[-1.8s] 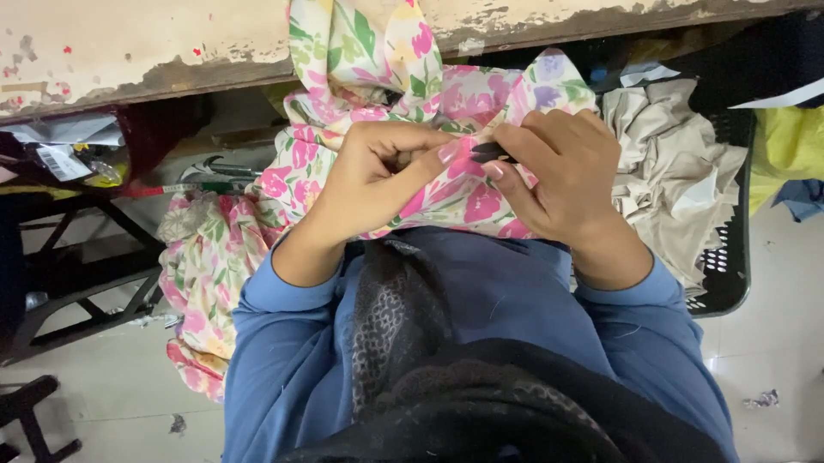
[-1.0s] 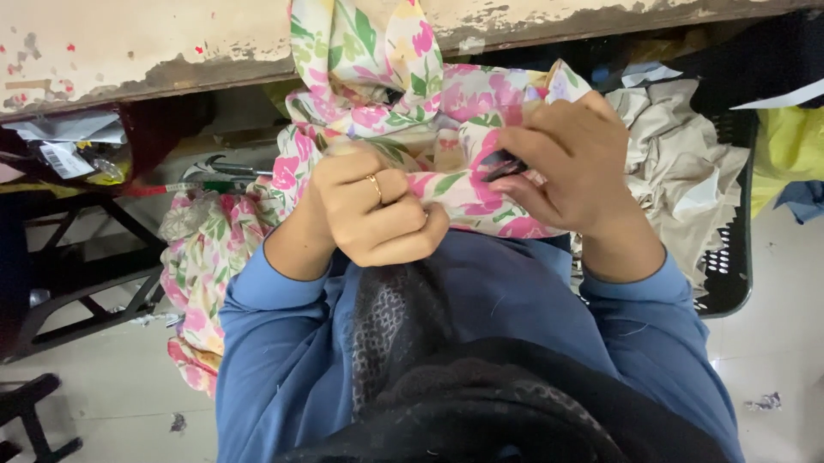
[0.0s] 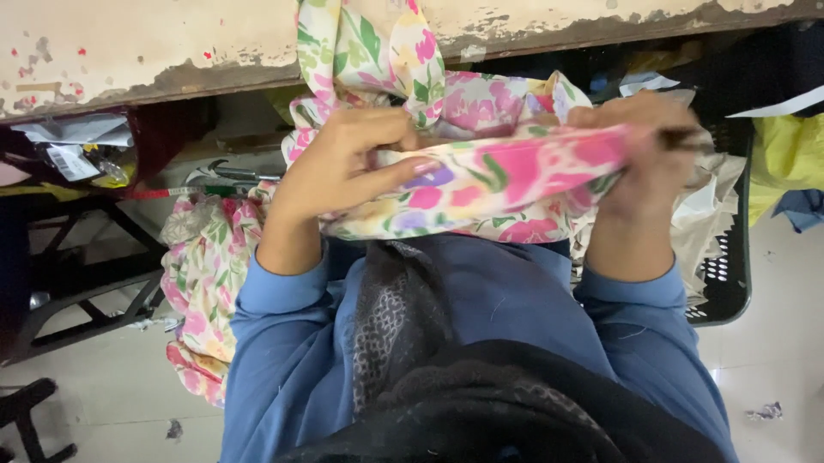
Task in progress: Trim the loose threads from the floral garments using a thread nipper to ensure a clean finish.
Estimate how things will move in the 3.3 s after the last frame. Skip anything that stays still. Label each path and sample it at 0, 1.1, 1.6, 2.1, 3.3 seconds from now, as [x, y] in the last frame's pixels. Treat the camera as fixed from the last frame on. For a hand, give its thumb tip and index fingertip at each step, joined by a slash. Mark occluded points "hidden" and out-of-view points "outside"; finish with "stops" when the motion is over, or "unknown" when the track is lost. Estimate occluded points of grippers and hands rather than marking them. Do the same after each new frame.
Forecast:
floral garment: [463, 180] [457, 177] [455, 164] [457, 168] [421, 178]
black and green thread nipper: [680, 138] [508, 150] [549, 232] [553, 181] [541, 140]
left hand: [430, 163]/[410, 168] [440, 162]/[442, 178] [415, 195]/[415, 227] [419, 200]/[411, 227] [327, 148]/[320, 156]
right hand: [634, 133]/[606, 129] [507, 169]/[510, 149] [520, 215]/[520, 194] [558, 260]/[521, 184] [513, 151]/[490, 130]

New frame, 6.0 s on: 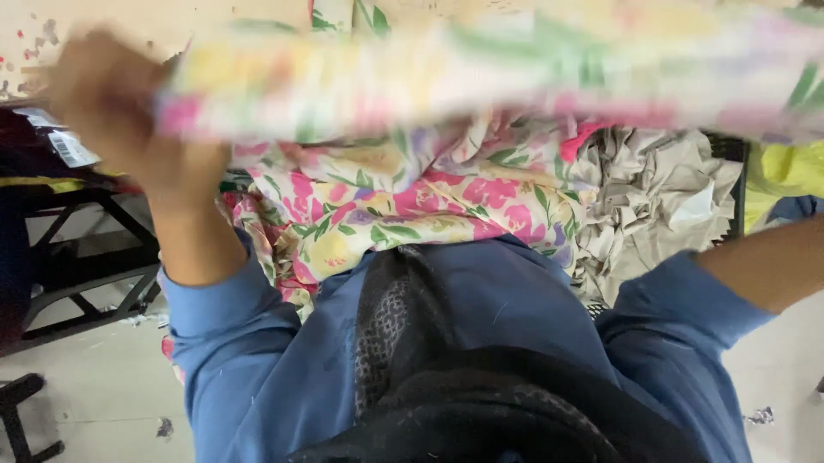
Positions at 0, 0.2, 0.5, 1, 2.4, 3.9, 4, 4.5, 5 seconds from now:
floral garment: [431, 141] [461, 170] [441, 191] [453, 194] [443, 208] [450, 199] [449, 199] [451, 207] [453, 205]
black and green thread nipper: hidden hidden [652, 143] [517, 136] [548, 232] [485, 195] [483, 194] [549, 139] [500, 162]
left hand: [208, 80]/[133, 79] [302, 213]/[354, 195] [377, 175]/[399, 160] [440, 145]/[464, 137] [448, 163]/[466, 181] [430, 205]/[410, 234] [427, 207]/[413, 234] [445, 171]/[459, 187] [444, 171]/[468, 169]

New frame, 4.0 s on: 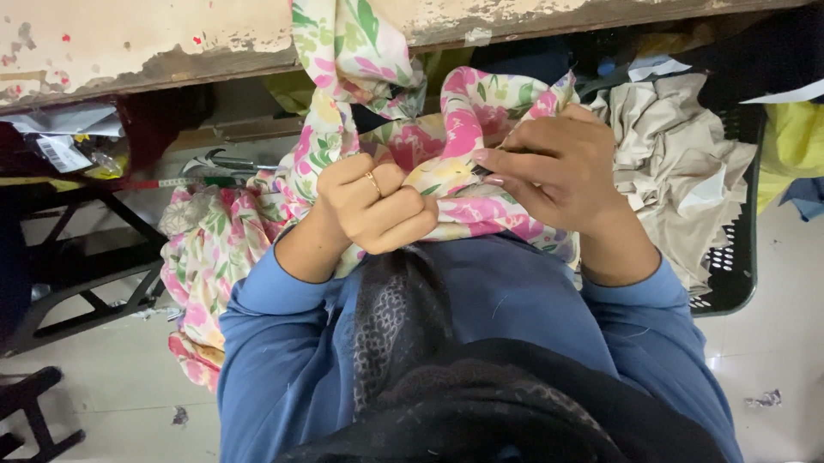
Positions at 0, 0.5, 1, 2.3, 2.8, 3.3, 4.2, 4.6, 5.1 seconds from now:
floral garment: [448, 174] [451, 183] [453, 181] [450, 173] [436, 187] [442, 181] [447, 164] stops
black and green thread nipper: [484, 168] [554, 107] [503, 134] [643, 88] [496, 150] [516, 136] [488, 171] [507, 146] [511, 137]
left hand: [425, 181]/[411, 211] [443, 144]/[459, 161] [443, 143]/[468, 142] [398, 149]/[385, 157] [412, 153]/[415, 164] [423, 166]/[420, 169] [416, 200]/[410, 214] [404, 188]/[395, 189] [449, 167]/[438, 133]
right hand: [490, 173]/[479, 160] [525, 90]/[503, 98] [508, 147]/[502, 132] [596, 81]/[595, 107] [470, 170]/[471, 147] [474, 180]/[483, 97] [479, 191]/[483, 166] [515, 156]/[501, 150] [525, 149]/[480, 107]

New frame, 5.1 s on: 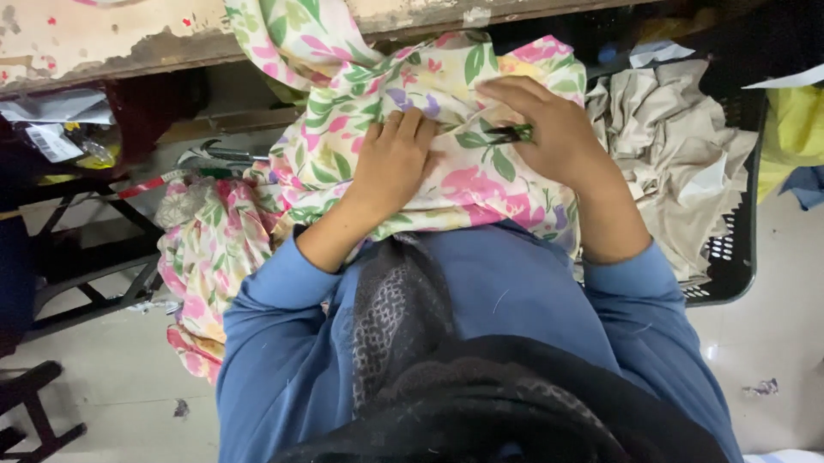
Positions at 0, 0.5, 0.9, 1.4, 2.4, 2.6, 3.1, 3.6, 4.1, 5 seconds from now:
floral garment: [444, 161] [424, 159] [434, 115] [450, 158] [465, 172] [465, 176] [470, 164] [456, 157] [468, 156] [464, 164]
black and green thread nipper: [511, 132] [744, 147] [547, 167] [559, 144] [513, 137] [559, 140] [582, 136] [529, 185] [591, 84] [575, 148]
left hand: [448, 163]/[437, 129] [47, 218]/outside [481, 177]/[491, 154] [428, 138]/[430, 87] [481, 151]/[496, 147] [475, 148]/[485, 143] [477, 147]/[430, 168] [475, 142]/[437, 163] [473, 143]/[417, 148] [474, 152]/[431, 163]
right hand: [524, 144]/[480, 102] [679, 148]/[677, 143] [513, 166]/[510, 157] [511, 144]/[508, 145] [527, 137]/[500, 139] [518, 156]/[503, 116] [525, 122]/[527, 115] [489, 150]/[488, 141] [548, 93]/[566, 71] [495, 175]/[518, 128]

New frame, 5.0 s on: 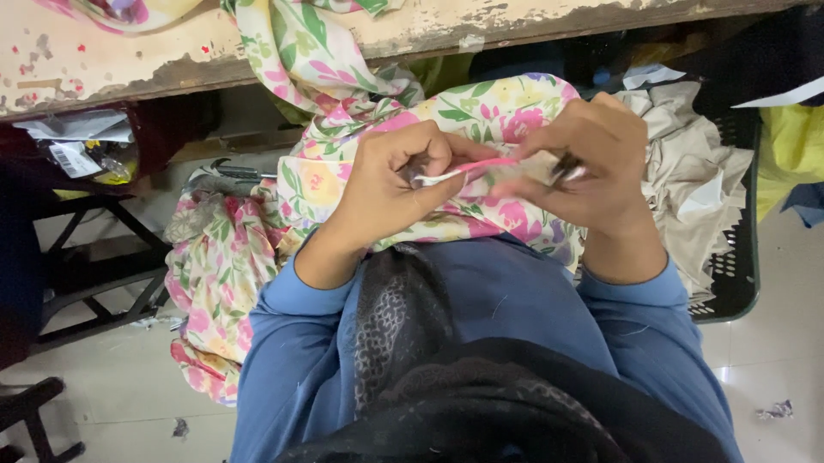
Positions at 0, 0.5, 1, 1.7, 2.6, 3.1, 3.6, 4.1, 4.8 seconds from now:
floral garment: [461, 183] [459, 180] [456, 178] [459, 179] [467, 181] [467, 186] [457, 171] [450, 170] [470, 158]
black and green thread nipper: [566, 167] [593, 135] [537, 169] [578, 147] [584, 158] [545, 159] [747, 93] [720, 115] [689, 141]
left hand: [470, 172]/[430, 182] [452, 180]/[417, 185] [435, 152]/[420, 156] [439, 153]/[427, 156] [449, 161]/[436, 161] [454, 167]/[442, 166] [441, 173]/[453, 163] [262, 164]/[256, 181] [497, 174]/[457, 158]
right hand: [491, 193]/[512, 149] [549, 126]/[540, 134] [512, 183]/[530, 157] [551, 157]/[548, 140] [570, 198]/[576, 132] [507, 161]/[509, 159] [686, 76]/[684, 83] outside [650, 106]/[656, 94]

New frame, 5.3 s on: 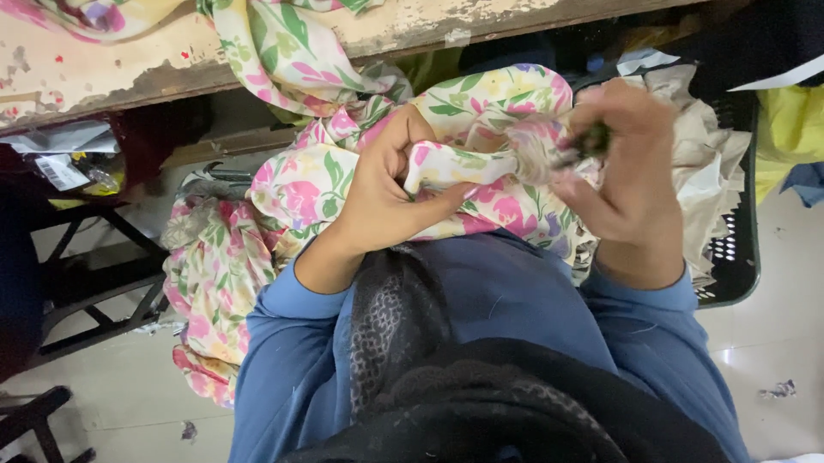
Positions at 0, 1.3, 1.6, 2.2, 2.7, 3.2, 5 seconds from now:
floral garment: [451, 167] [449, 163] [445, 169] [440, 163] [433, 166] [432, 165] [425, 173]
black and green thread nipper: [582, 144] [581, 140] [532, 195] [574, 155] [517, 165] [507, 163] hidden
left hand: [472, 185]/[425, 171] [456, 166]/[407, 179] [467, 169]/[424, 179] [462, 171]/[408, 167] [463, 169]/[410, 163] [469, 180]/[426, 162] [341, 117]/[330, 150]
right hand: [562, 186]/[582, 114] [532, 124]/[539, 116] [488, 162]/[490, 143] [511, 154]/[513, 148] [489, 174]/[489, 150] [493, 183]/[501, 141] [780, 23]/[763, 8]

